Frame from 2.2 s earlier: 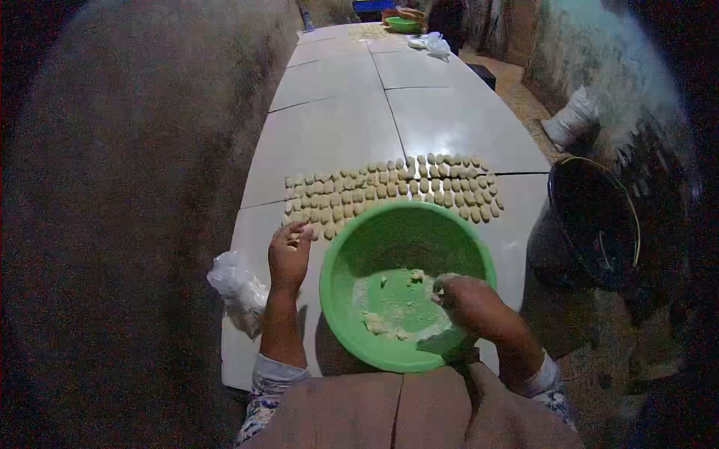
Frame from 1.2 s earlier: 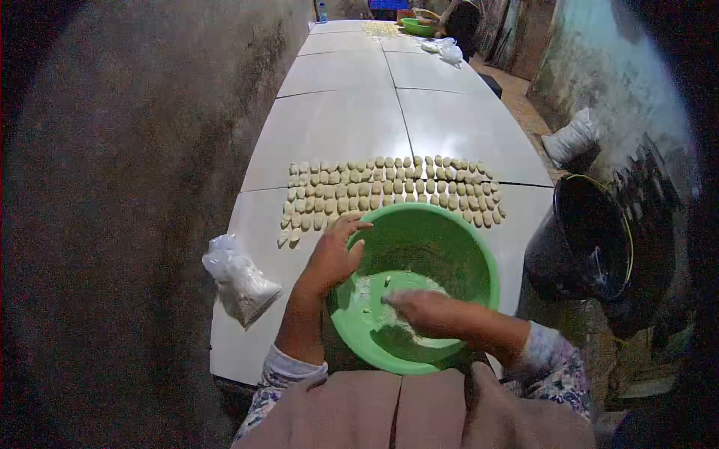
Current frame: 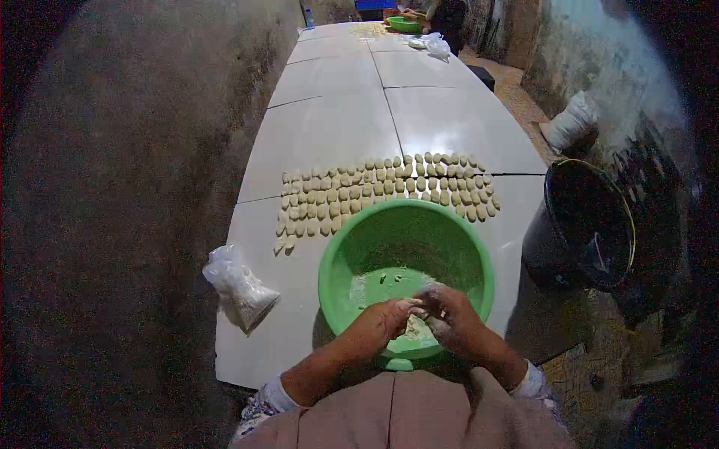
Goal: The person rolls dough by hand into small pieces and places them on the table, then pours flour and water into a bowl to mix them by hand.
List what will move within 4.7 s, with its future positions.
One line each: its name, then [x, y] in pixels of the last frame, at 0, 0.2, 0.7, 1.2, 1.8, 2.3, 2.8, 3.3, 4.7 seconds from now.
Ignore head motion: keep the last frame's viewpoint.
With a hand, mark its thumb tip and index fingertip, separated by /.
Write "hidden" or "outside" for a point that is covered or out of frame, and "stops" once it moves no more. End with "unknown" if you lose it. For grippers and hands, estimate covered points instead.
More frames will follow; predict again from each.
small oval dough piece: [413, 306] [414, 305] [414, 309] [391, 310] hidden hidden [393, 310] hidden hidden
left hand: [407, 300]/[417, 314] [406, 299]/[406, 321] [408, 299]/[407, 320] [387, 291]/[392, 311] [382, 284]/[391, 289] [363, 269]/[417, 262] [396, 279]/[393, 256] [393, 280]/[426, 263] [369, 270]/[422, 248]
right hand: [420, 312]/[415, 299] [422, 306]/[417, 299] [428, 319]/[420, 304] [433, 307]/[427, 290] [433, 305]/[427, 282] [394, 320]/[396, 301] [408, 325]/[395, 312] [401, 284]/[417, 222] [384, 273]/[404, 216]

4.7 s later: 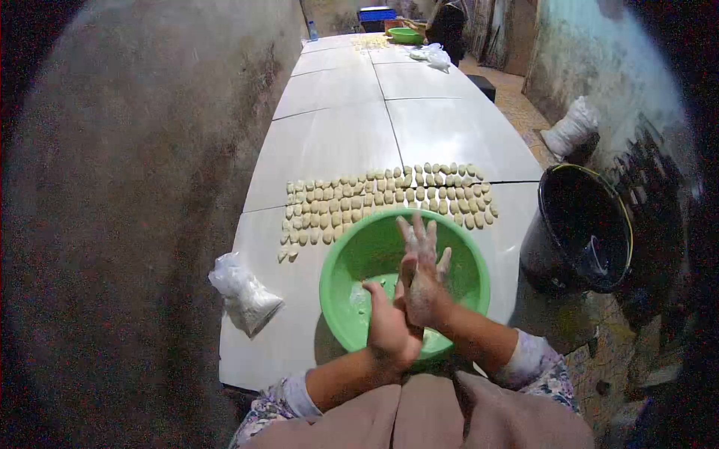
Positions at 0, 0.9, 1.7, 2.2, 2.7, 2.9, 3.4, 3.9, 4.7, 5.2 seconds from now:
left hand: [366, 273]/[417, 253] [346, 281]/[359, 226] [357, 299]/[395, 262] [395, 296]/[434, 276] [385, 303]/[421, 261] [371, 281]/[428, 272] [377, 277]/[430, 269] [400, 298]/[420, 263] [354, 275]/[416, 255] [355, 288]/[414, 269]
right hand: [381, 276]/[400, 223] [347, 289]/[358, 238] [368, 313]/[376, 241] [378, 302]/[386, 250] [365, 327]/[372, 266] [387, 278]/[410, 217] [384, 297]/[405, 238] [351, 334]/[357, 271] [352, 318]/[362, 256] [362, 284]/[380, 230]

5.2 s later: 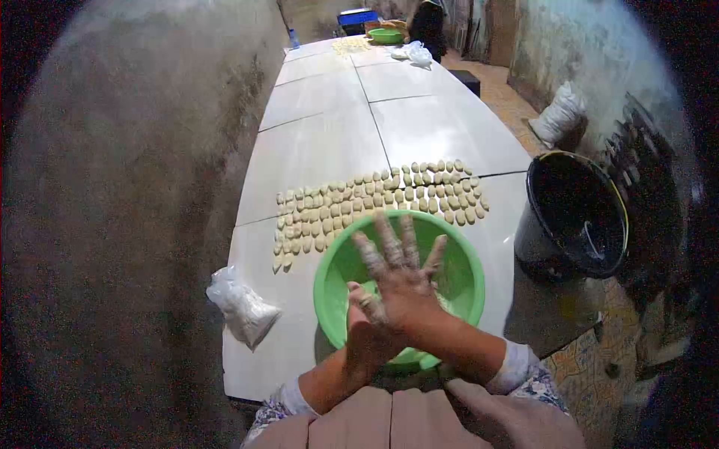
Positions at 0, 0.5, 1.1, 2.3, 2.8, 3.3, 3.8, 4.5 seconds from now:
left hand: [346, 295]/[404, 271] [346, 264]/[408, 249] [403, 299]/[411, 303] [406, 309]/[412, 311] [398, 307]/[404, 315] [406, 314]/[401, 327] [405, 310]/[402, 325] [397, 303]/[403, 321]
right hand: [352, 290]/[365, 235] [402, 313]/[390, 290] [406, 308]/[401, 283] [409, 308]/[413, 301] [413, 318]/[402, 300] [404, 305]/[408, 310] [405, 305]/[407, 319] [405, 305]/[401, 319]

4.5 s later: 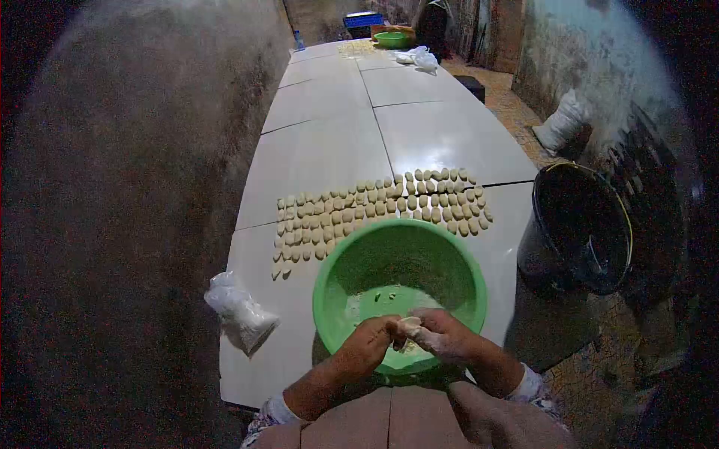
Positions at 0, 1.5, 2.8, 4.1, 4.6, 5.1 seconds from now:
small oval dough piece: [409, 326] [389, 309] [267, 208] [273, 208] stops
left hand: [398, 318]/[403, 336] [380, 310]/[378, 305] [267, 206]/[263, 201] [395, 275]/[387, 263] [387, 302]/[389, 301] [395, 313]/[400, 313]
right hand: [406, 321]/[401, 334] [393, 315]/[392, 306] [422, 345]/[423, 321] [406, 322]/[390, 314] [401, 318]/[396, 311] [398, 329]/[392, 309]

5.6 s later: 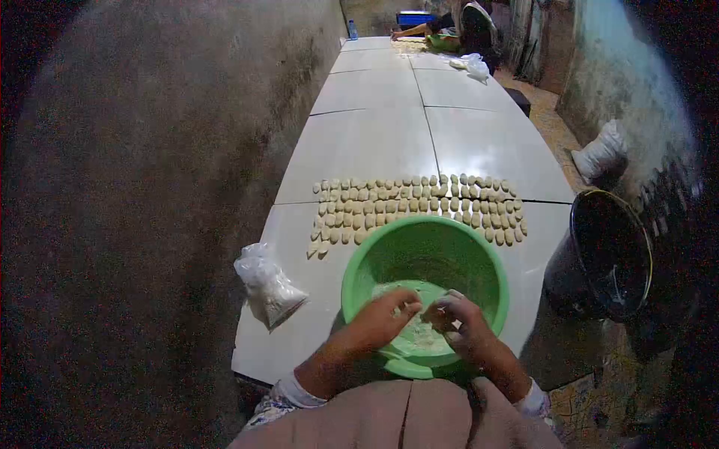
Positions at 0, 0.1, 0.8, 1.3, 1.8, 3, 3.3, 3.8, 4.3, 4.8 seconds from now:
plastic bag of flour: [273, 293] [273, 293] [285, 282] [470, 281] [466, 300] [453, 298] [452, 298] [463, 282] [462, 289] [419, 281]
left hand: [418, 308]/[415, 301] [356, 270]/[343, 255] [264, 283]/[256, 270] [455, 286]/[449, 267] [452, 315]/[451, 281] [441, 304]/[440, 288] [440, 305]/[439, 289] [437, 289]/[435, 267] [428, 287]/[430, 282] [409, 259]/[408, 263]
right hand: [441, 326]/[432, 308] [444, 332]/[432, 313] [463, 326]/[463, 307] [479, 301]/[458, 304] [479, 306]/[479, 285] [460, 315]/[455, 298] [457, 316]/[456, 297] [480, 283]/[469, 280] [477, 290]/[464, 285] [476, 308]/[477, 286]

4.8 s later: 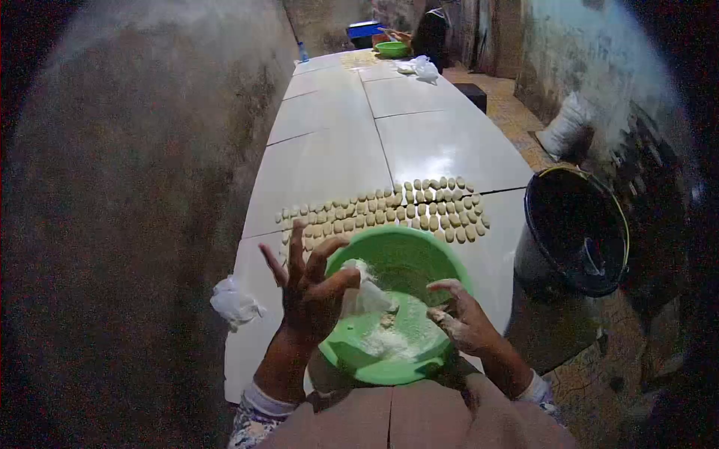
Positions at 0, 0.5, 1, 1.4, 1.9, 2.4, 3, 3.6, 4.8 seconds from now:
plastic bag of flour: [365, 294] [372, 316] [295, 293] [253, 301] [262, 300] stops
clear plastic cup: [589, 257] [589, 257] [589, 257] [583, 250] [576, 240] [578, 228] [580, 227] [580, 223] [392, 266]
left hand: [351, 275]/[350, 279] [356, 288]/[354, 293] [253, 262]/[252, 267] [226, 288]/[227, 285] [260, 298]/[255, 296] [249, 318]/[242, 318] [253, 330]/[249, 330] [257, 332]/[251, 332] unknown
right hand: [432, 311]/[431, 289] [441, 317]/[442, 295] [543, 278]/[546, 267] [590, 217]/[588, 229] [595, 226]/[593, 219] [593, 216]/[591, 201] [593, 214]/[594, 201] [595, 212]/[595, 198] [408, 306]/[389, 279]

